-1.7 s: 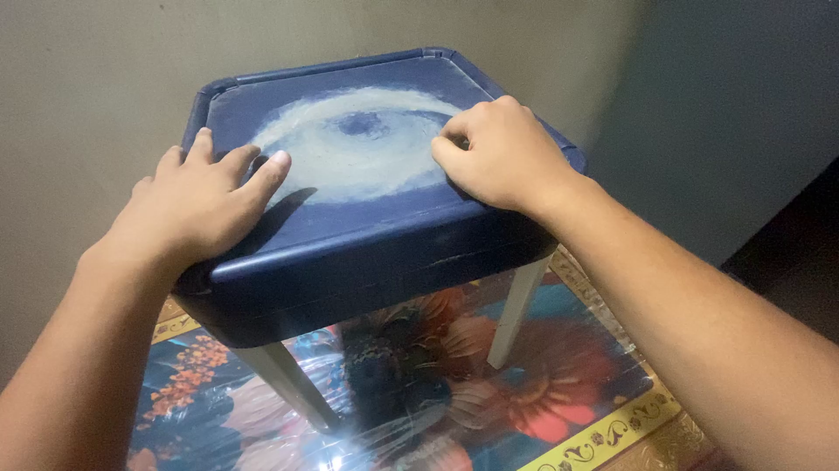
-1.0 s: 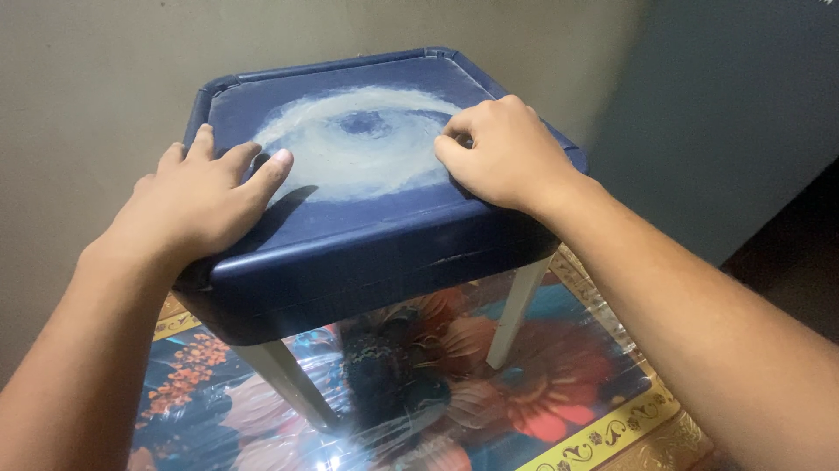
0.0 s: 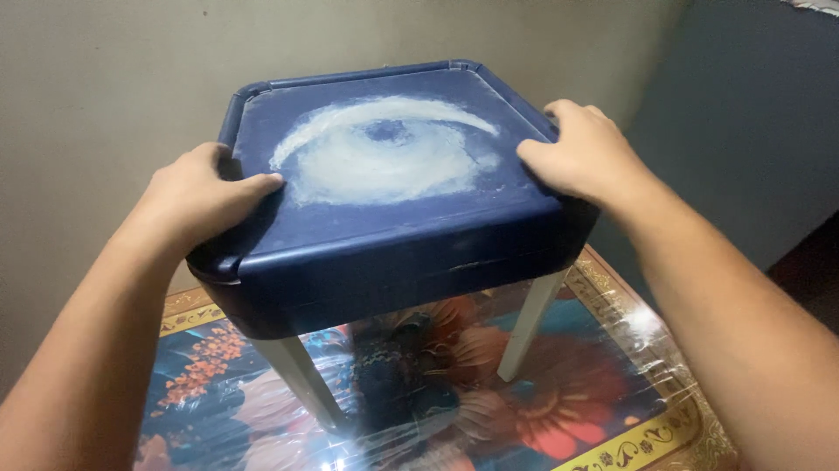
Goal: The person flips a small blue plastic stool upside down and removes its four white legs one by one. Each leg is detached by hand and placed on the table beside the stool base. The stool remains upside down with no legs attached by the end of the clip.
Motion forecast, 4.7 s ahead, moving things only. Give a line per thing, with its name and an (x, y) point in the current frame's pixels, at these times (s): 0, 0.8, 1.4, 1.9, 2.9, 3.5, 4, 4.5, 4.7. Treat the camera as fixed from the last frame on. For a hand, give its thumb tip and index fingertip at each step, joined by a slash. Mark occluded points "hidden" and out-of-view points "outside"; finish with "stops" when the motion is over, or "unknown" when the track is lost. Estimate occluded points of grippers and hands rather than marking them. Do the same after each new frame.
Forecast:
blue plastic stool: (393, 194) (420, 184) (442, 176) (458, 167) (470, 156) (453, 132) (435, 196) (407, 202) (412, 208)
white plastic stool leg: hidden hidden hidden hidden hidden (486, 244) (561, 312) (574, 271) (587, 271)
left hand: (273, 184)/(223, 165) (251, 182)/(260, 191) (249, 168)/(286, 141) (274, 185)/(304, 148) (438, 258)/(431, 141) (445, 220)/(375, 100) (442, 232)/(358, 173) (416, 222)/(340, 192) (409, 222)/(341, 198)
right hand: (529, 149)/(548, 119) (617, 144)/(568, 169) (657, 138)/(598, 175) (684, 115)/(620, 138) (693, 86)/(652, 113) (422, 425)/(415, 397) (407, 408)/(414, 379) (477, 376)/(468, 364) (476, 379)/(471, 357)

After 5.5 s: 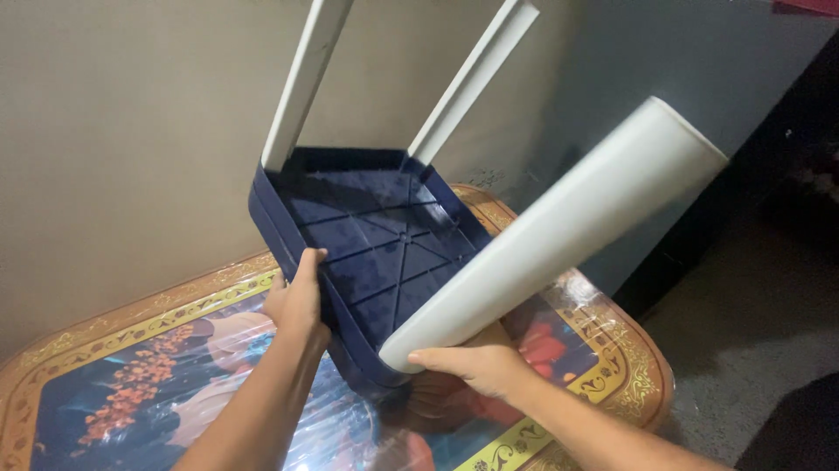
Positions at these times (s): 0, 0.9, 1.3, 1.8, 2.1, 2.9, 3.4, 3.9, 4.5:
blue plastic stool: (387, 249) (405, 274) (432, 280) (443, 281) (435, 286) (377, 288) (361, 287) (376, 287) (373, 287)
white plastic stool leg: hidden (629, 212) (607, 207) (599, 211) (593, 210) (555, 221) (537, 226) (560, 230) (560, 246)
left hand: (319, 253)/(311, 255) (326, 285)/(336, 295) (352, 329)/(330, 317) (350, 355)/(367, 329) (425, 340)/(362, 306) (329, 337)/(289, 302) (299, 335)/(263, 300) (298, 333)/(234, 301) (272, 325)/(194, 305)
right hand: (418, 360)/(422, 330) (383, 384)/(392, 357) (359, 405)/(371, 386) (381, 398)/(386, 384) (373, 395)/(370, 363) (499, 329)/(513, 334) (511, 296)/(546, 271) (513, 288)/(522, 280) (512, 302)/(520, 304)

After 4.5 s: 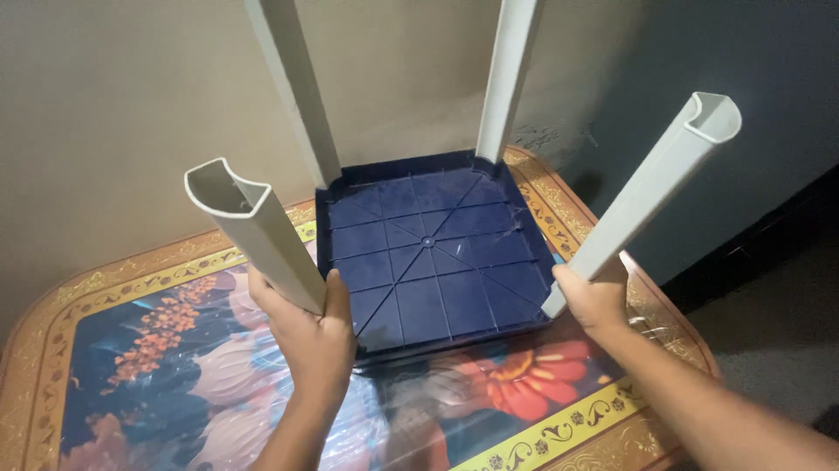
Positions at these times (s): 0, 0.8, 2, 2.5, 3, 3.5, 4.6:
white plastic stool leg: (632, 212) (622, 230) (618, 229) (619, 231) (619, 231) (625, 236) (625, 240)
left hand: (336, 276)/(260, 252) (345, 318)/(276, 313) (440, 350)/(421, 312) (436, 361)/(425, 314) (433, 363)/(426, 312) (439, 368)/(427, 309) (439, 368)/(428, 308)
right hand: (560, 267)/(568, 270) (546, 282)/(556, 282) (545, 275)/(566, 260) (578, 246)/(593, 235) (566, 252)/(581, 244) (591, 237)/(608, 214) (591, 236)/(608, 220)

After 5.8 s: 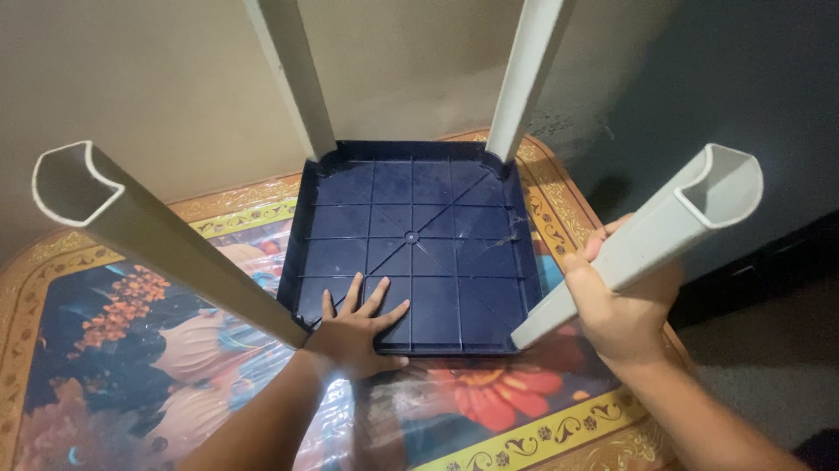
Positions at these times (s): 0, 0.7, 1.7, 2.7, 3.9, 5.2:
blue plastic stool: (412, 239) (428, 234) (437, 231) (438, 233) (406, 248) (391, 257)
white plastic stool leg: (625, 258) (618, 266) (630, 261) (628, 254) (578, 238) (552, 238)
left hand: (406, 370)/(406, 304) (406, 370)/(406, 305) (413, 365)/(406, 304) (419, 359)/(404, 303) (397, 376)/(378, 325) (397, 361)/(357, 318)
right hand: (570, 257)/(597, 246) (564, 283)/(598, 242) (583, 309)/(602, 263) (576, 290)/(600, 246) (542, 272)/(564, 232) (520, 278)/(533, 229)

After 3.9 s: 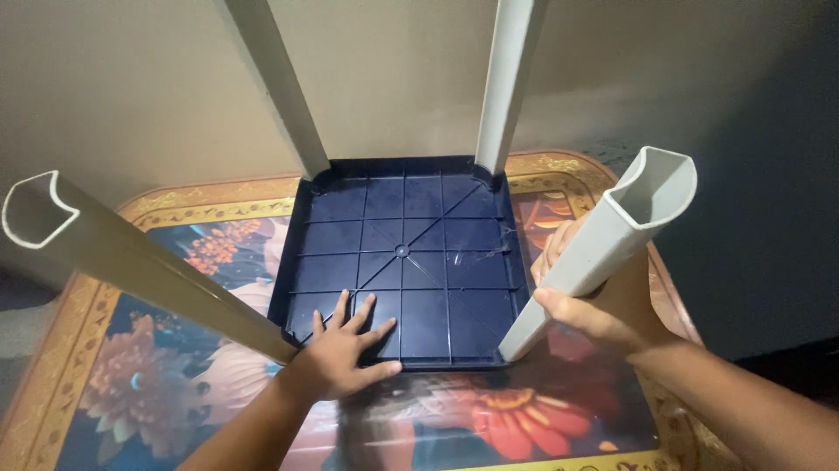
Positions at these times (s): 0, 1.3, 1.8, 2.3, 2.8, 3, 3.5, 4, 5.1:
blue plastic stool: (401, 251) (389, 257) (392, 256) (389, 255) (383, 257) (386, 257) (385, 255) (384, 254) hidden
white plastic stool leg: (579, 268) (553, 263) (549, 266) (541, 267) (538, 259) (541, 260) (541, 268) (536, 273) (525, 267)
left hand: (396, 375)/(391, 323) (401, 360)/(373, 313) (405, 376)/(382, 323) (401, 372)/(379, 323) (404, 374)/(380, 318) (453, 382)/(431, 304) (473, 373)/(442, 310) (472, 374)/(443, 310) unknown
right hand: (537, 296)/(566, 260) (514, 299)/(534, 252) (513, 303)/(529, 279) (511, 302)/(523, 263) (504, 293)/(518, 253) (503, 279)/(527, 225) (505, 289)/(528, 223) (500, 296)/(520, 245) (489, 291)/(509, 259)

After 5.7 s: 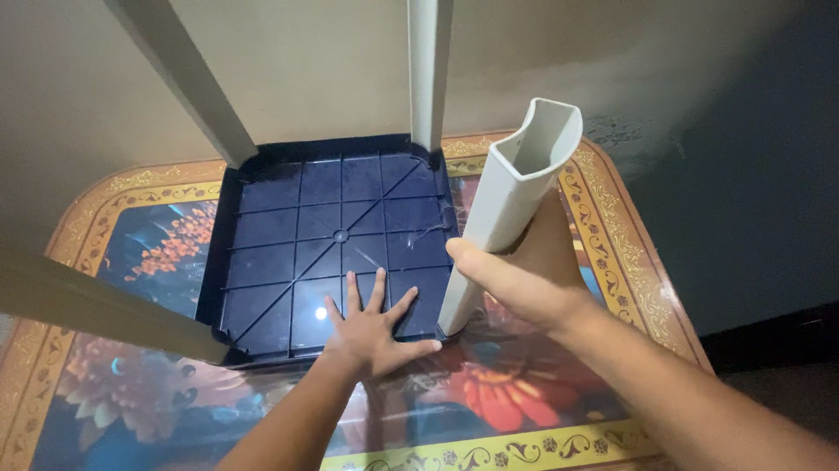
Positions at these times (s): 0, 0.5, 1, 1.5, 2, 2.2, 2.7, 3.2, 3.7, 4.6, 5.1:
white plastic stool leg: (494, 225) (495, 222) (489, 233) (518, 233) (499, 271) (536, 206) (560, 189) (520, 244) (480, 265) (542, 303) (548, 303)
right hand: (460, 251)/(488, 204) (444, 258)/(477, 206) (447, 264)/(477, 208) (464, 261)/(489, 227) (439, 300)/(459, 279) (476, 232)/(490, 214) (516, 203)/(537, 179) (538, 180)/(503, 184) (483, 271)/(495, 261) (552, 318)/(561, 310) (494, 306)/(468, 286)

